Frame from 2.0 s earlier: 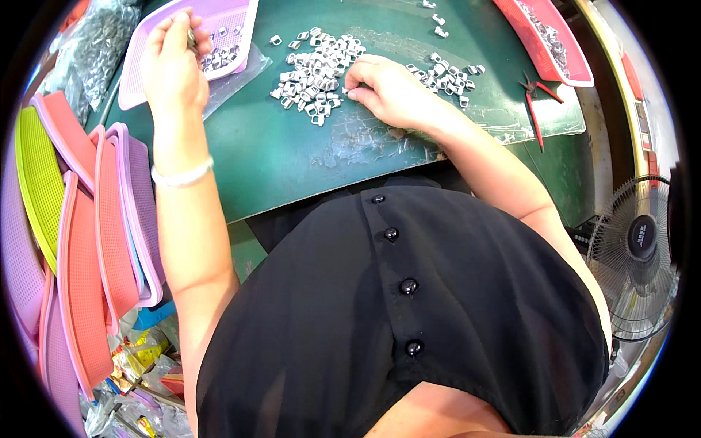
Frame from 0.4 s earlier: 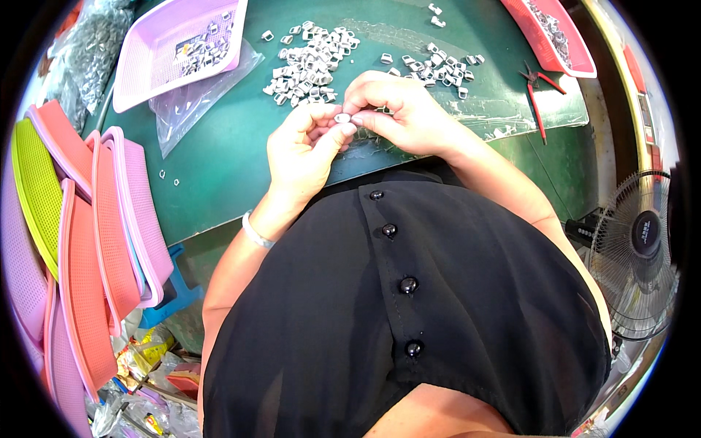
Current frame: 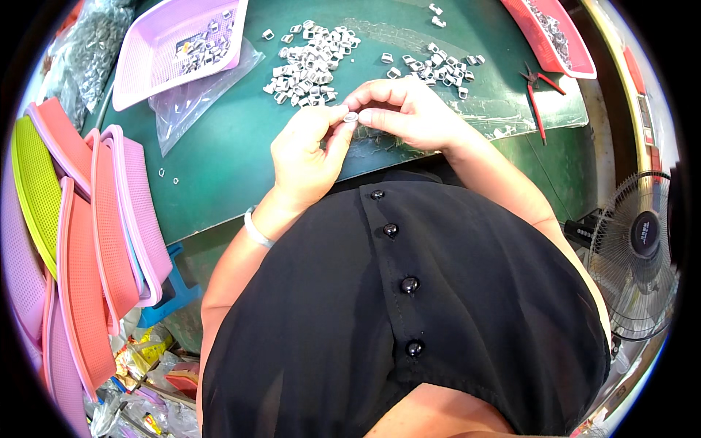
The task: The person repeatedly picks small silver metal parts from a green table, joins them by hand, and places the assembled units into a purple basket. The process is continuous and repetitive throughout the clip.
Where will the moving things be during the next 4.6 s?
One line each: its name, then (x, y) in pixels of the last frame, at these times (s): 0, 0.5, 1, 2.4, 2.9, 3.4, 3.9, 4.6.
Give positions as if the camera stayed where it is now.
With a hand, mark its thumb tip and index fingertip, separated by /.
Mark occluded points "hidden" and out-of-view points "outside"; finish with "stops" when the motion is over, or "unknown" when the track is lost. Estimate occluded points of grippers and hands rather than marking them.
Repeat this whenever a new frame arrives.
small silver metal part: (350, 116) (350, 113) (317, 123) (320, 128) hidden hidden hidden hidden
small silver metal part: hidden hidden hidden (330, 99) (336, 103) (348, 103) (327, 143) hidden
small silver metal part: hidden hidden hidden (342, 76) (342, 76) (342, 76) (342, 76) (345, 102)
left hand: (349, 123)/(346, 111) (349, 125)/(342, 103) (317, 124)/(321, 107) (317, 106)/(322, 98) (322, 107)/(329, 99) (335, 109)/(339, 104) (330, 115)/(338, 114) (329, 109)/(335, 108)
right hand: (363, 117)/(348, 111) (362, 121)/(346, 106) (350, 100)/(345, 84) (340, 96)/(338, 92) (349, 102)/(344, 94) (359, 104)/(354, 97) (367, 80)/(365, 69) (355, 108)/(350, 100)

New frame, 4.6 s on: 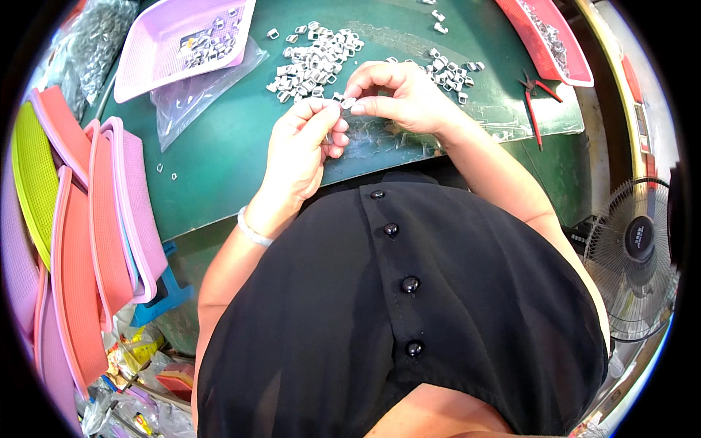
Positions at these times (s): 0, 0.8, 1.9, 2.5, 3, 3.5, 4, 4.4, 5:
small silver metal part: (348, 103) (371, 114) hidden hidden hidden hidden hidden hidden hidden
small silver metal part: (337, 96) (337, 96) (328, 113) (332, 114) (331, 112) (338, 114) (339, 118) (341, 117) (336, 121)
left hand: (332, 109)/(337, 108) (356, 124)/(358, 124) (319, 114)/(327, 112) (318, 118)/(332, 118) (319, 119)/(336, 125) (330, 122)/(336, 117) (331, 124)/(335, 118) (331, 122)/(336, 122) (327, 124)/(340, 119)
right hand: (357, 109)/(352, 101) (377, 115)/(368, 107) (341, 118)/(332, 101) (342, 121)/(318, 87) (344, 117)/(320, 80) (349, 119)/(335, 97) (349, 123)/(343, 111) stops

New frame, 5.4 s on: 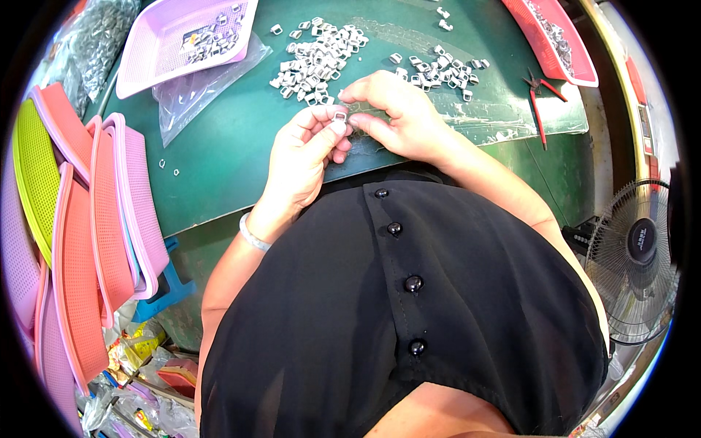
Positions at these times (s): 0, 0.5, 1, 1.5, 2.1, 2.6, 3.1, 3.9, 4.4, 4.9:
small silver metal part: (340, 117) (312, 140) hidden hidden hidden hidden hidden hidden hidden hidden
small silver metal part: hidden hidden (334, 107) (336, 113) (340, 113) (336, 119) (309, 133) hidden hidden hidden
small silver metal part: hidden hidden hidden hidden hidden hidden hidden (313, 105) (330, 110) (340, 113)
left hand: (337, 120)/(341, 112) (311, 124)/(316, 115) (321, 110)/(331, 111) (323, 114)/(336, 110) (324, 112)/(330, 115) (333, 119)/(335, 114) (301, 130)/(305, 115) (310, 110)/(319, 112) (327, 119)/(327, 110) (332, 123)/(330, 111)
right hand: (355, 116)/(347, 98) (335, 106)/(334, 91) (341, 112)/(325, 90) (346, 115)/(325, 84) (349, 116)/(330, 82) (350, 116)/(328, 85) (333, 97)/(327, 86) (330, 106)/(324, 98) (339, 117)/(331, 104) (348, 119)/(341, 108)

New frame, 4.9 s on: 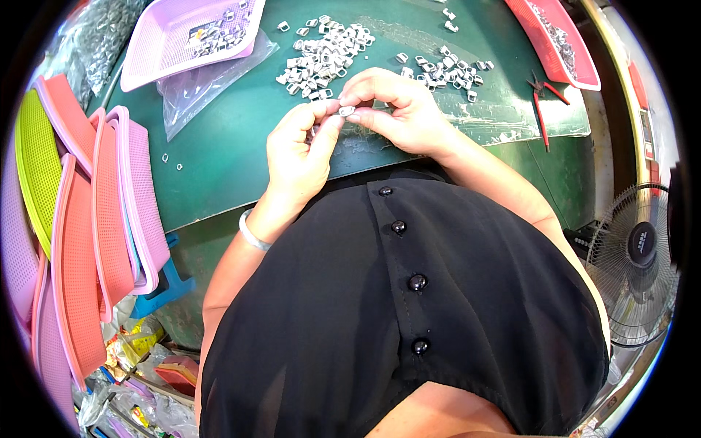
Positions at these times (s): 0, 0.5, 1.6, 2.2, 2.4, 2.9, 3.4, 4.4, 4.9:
small silver metal part: (346, 111) (344, 111) (350, 112) (351, 112) (351, 112) (351, 112) (348, 116) (316, 135) (313, 134)
left hand: (338, 120)/(337, 108) (339, 122)/(342, 108) (345, 122)/(343, 115) (346, 121)/(343, 117) (345, 119)/(345, 120) (343, 119)/(345, 121) (341, 121)/(343, 123) (310, 121)/(318, 114) (312, 116)/(321, 113)
right hand: (354, 116)/(348, 105) (353, 118)/(349, 106) (357, 119)/(352, 110) (357, 120)/(353, 109) (357, 119)/(355, 108) (359, 119)/(356, 108) (359, 122)/(355, 112) (336, 103)/(330, 87) (339, 96)/(334, 89)

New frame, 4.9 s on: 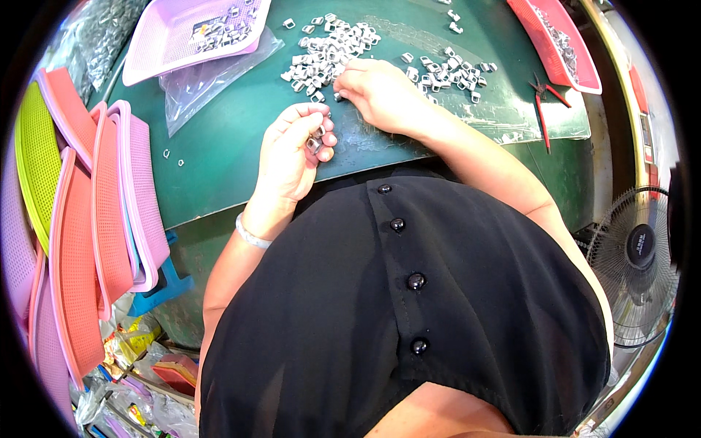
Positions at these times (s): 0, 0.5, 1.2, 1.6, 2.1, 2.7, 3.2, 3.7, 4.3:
small silver metal part: (318, 131) (333, 136) hidden hidden hidden hidden hidden hidden hidden
small silver metal part: (337, 96) (347, 104) (352, 111) (347, 115) (308, 126) (302, 132) hidden hidden hidden
left hand: (317, 113)/(326, 111) (334, 109)/(347, 116) (338, 109)/(345, 116) (334, 111)/(344, 114) (290, 112)/(315, 110) (294, 111)/(308, 110) (300, 116)/(307, 113) (313, 119)/(316, 115) (319, 121)/(323, 117)
right hand: (344, 94)/(339, 88) (355, 97)/(343, 101) (362, 112)/(348, 101) (359, 116)/(349, 103) (349, 113)/(343, 98) (333, 115)/(331, 106) (323, 121)/(318, 108) (330, 118)/(317, 93) (338, 124)/(322, 98)

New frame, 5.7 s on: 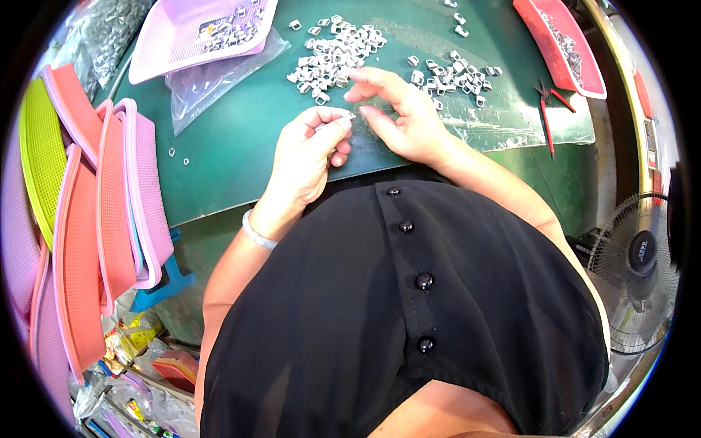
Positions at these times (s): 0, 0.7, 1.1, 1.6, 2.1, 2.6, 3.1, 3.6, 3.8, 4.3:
small pile of silver metal parts: (457, 79) (457, 79) (477, 71) (494, 70) (496, 67) (493, 78) stops
handful of silver metal parts: hidden hidden hidden hidden hidden hidden hidden (360, 67) (377, 79) (379, 78)
left hand: (342, 119)/(345, 116) (231, 26)/(223, 10) (296, 87)/(295, 71) (311, 80)/(308, 59) (318, 83)/(313, 67) (309, 78)/(311, 68) (302, 71)/(303, 65) (316, 82)/(317, 72) (312, 77)/(314, 69) (309, 75)/(312, 68)
right hand: (367, 111)/(351, 76) (385, 77)/(378, 53) (427, 86)/(424, 73) (425, 72)/(423, 58) (463, 79)/(465, 77) (491, 59)/(487, 53) (457, 34)/(448, 25) (374, 79)/(358, 60) (394, 82)/(378, 63) (395, 83)/(391, 67)

